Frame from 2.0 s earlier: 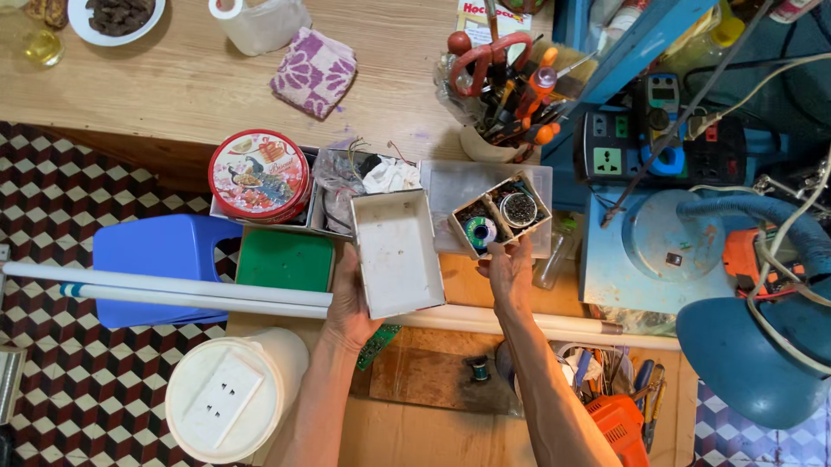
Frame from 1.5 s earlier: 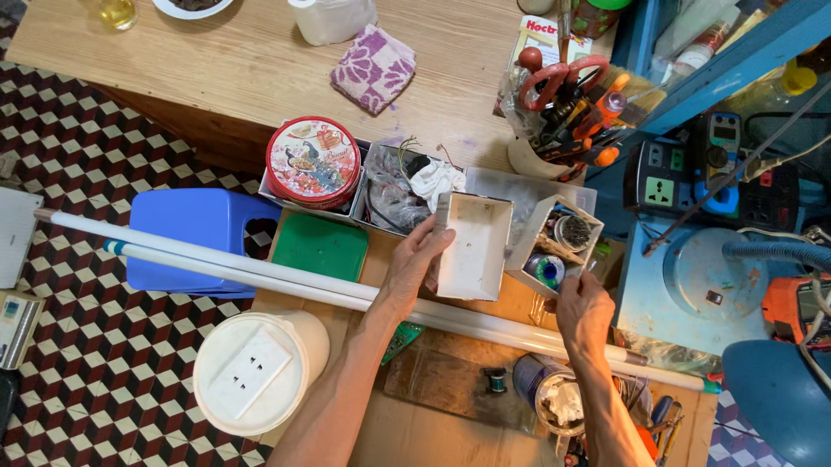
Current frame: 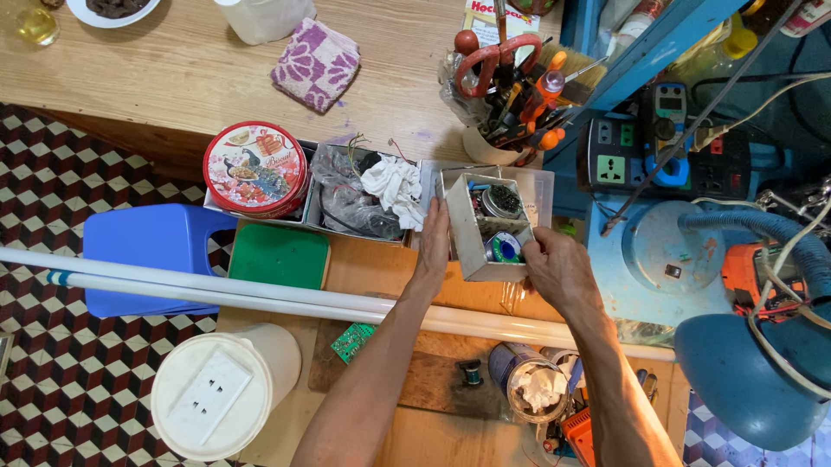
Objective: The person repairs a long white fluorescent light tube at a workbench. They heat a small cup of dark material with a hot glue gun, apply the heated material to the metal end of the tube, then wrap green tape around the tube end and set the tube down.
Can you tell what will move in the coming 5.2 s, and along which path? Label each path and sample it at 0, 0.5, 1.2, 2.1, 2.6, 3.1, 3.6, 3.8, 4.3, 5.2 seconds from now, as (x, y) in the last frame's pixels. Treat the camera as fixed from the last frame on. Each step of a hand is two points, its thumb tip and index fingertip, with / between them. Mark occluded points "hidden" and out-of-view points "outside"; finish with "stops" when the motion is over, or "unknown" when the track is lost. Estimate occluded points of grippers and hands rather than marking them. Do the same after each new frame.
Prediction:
small two-compartment cardboard box: (493, 227) (493, 228) (483, 222) (496, 211) (507, 207) stops
small round cup of dark material: (501, 202) (499, 201) (459, 210) (478, 231) (493, 233) (488, 235) (498, 235) (506, 238) (601, 282) (608, 275)
left hand: (440, 202)/(435, 199) (445, 184)/(433, 170) (435, 225)/(424, 233) (459, 212)/(453, 218) (473, 232)/(463, 247) (482, 240)/(468, 221) (493, 255)/(490, 224) (503, 257)/(499, 236) (609, 295)/(592, 274) (526, 189)/(528, 187)
right hand: (530, 240)/(522, 253) (531, 237)/(536, 244) (553, 203)/(562, 188) (500, 198)/(515, 208) (518, 193)/(525, 196) (508, 180)/(515, 184) (544, 312)/(535, 298) (547, 386)/(540, 369) outside (626, 439)/(621, 424)

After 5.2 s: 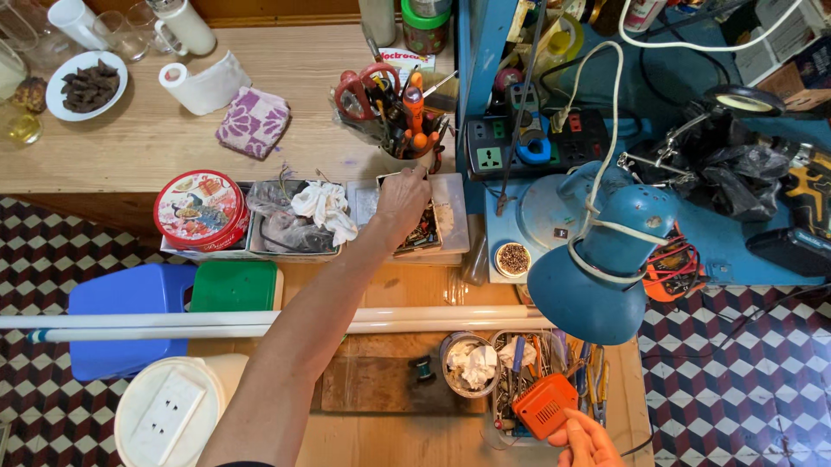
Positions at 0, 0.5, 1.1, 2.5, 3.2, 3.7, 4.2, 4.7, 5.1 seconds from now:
orange gun-shaped heating tool: (548, 407) (548, 407) (548, 407) (548, 407) (556, 425) (546, 410) (588, 410) (617, 323) (594, 304)
blue desk lamp: (601, 270) (601, 270) (601, 270) (601, 270) (601, 270) (646, 293) (579, 220) (572, 212) (554, 209)
left hand: (414, 195)/(417, 194) (420, 194)/(414, 188) (416, 195)/(409, 190) (515, 272)/(510, 259) (508, 298)/(508, 288) (690, 326)/(615, 235) (632, 245)/(608, 169) (603, 231)/(530, 147) (429, 423)/(399, 395)
right hand: (573, 422)/(570, 410) (534, 398)/(531, 389) (527, 411)/(526, 402) (539, 444)/(535, 432) outside/(615, 461) (572, 458)/(589, 416) (605, 466)/(616, 440) (589, 349)/(591, 339) (560, 322)/(566, 324)

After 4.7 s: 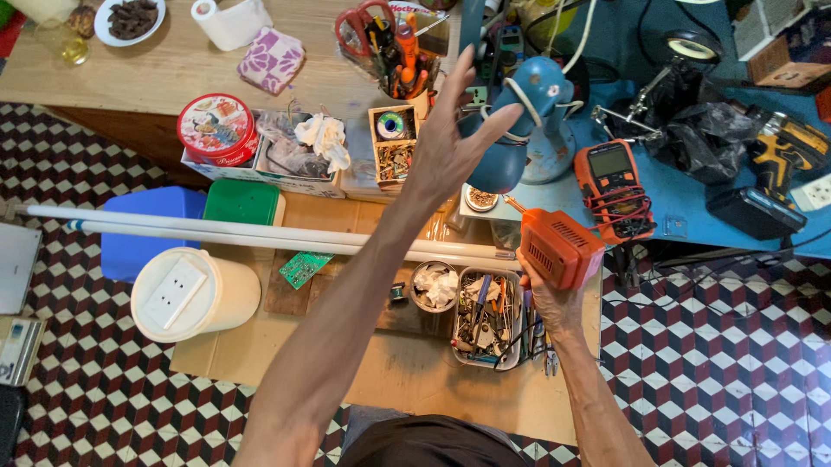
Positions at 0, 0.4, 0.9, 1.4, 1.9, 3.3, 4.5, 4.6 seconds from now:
orange gun-shaped heating tool: (560, 249) (547, 236) (541, 236) (537, 239) (540, 245) (538, 244) (533, 233) (534, 233)
left hand: (514, 123)/(465, 50) (383, 312)/(363, 292) (392, 311)/(378, 294) (416, 275)/(406, 252) (479, 210)/(467, 172) stops
right hand: (522, 258)/(528, 253) (507, 241)/(514, 246) (494, 239)/(500, 253) (491, 241)/(496, 243) (493, 242)/(497, 246) (490, 243)/(496, 245) (483, 233)/(491, 235) (483, 233)/(492, 238)

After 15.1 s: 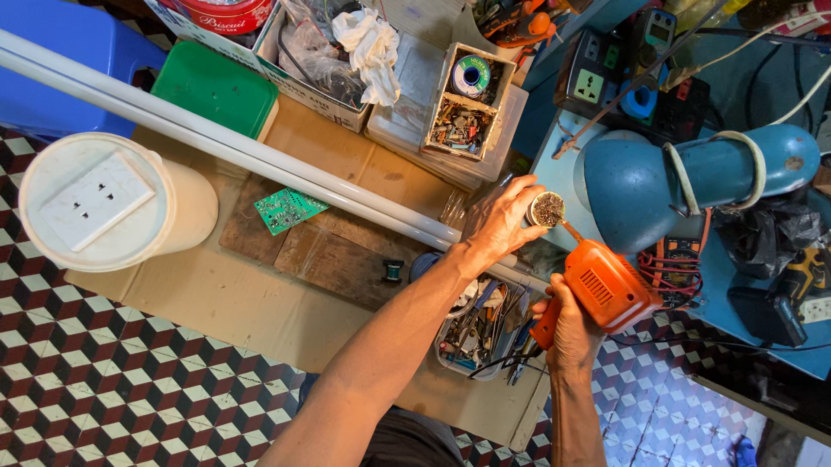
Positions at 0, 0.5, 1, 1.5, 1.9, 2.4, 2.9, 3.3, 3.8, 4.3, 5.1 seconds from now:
small round cup of dark material: (547, 209) (546, 209) (547, 209) (546, 209) (547, 209) (546, 209) (546, 210) (547, 211) (546, 211) (547, 210) (538, 236)
orange gun-shaped heating tool: (608, 287) (599, 287) (605, 281) (604, 276) (605, 280) (603, 284) (603, 283) (603, 283) (602, 281) (611, 293) (623, 426)
left hand: (543, 236)/(542, 190) (543, 235)/(541, 191) (543, 235)/(542, 191) (543, 235)/(542, 192) (543, 235)/(542, 191) (543, 235)/(542, 191) (543, 237)/(542, 192) (544, 236)/(543, 192) (543, 235)/(540, 191) (543, 235)/(542, 192) (477, 262)/(476, 255)
right hand: (557, 279)/(563, 276) (549, 280)/(553, 282) (555, 275)/(560, 273) (555, 270)/(561, 267) (551, 276)/(557, 273) (550, 279)/(555, 275) (551, 277)/(555, 274) (551, 278)/(556, 274) (550, 276)/(555, 275) (560, 283)/(561, 282) (582, 398)/(580, 392)

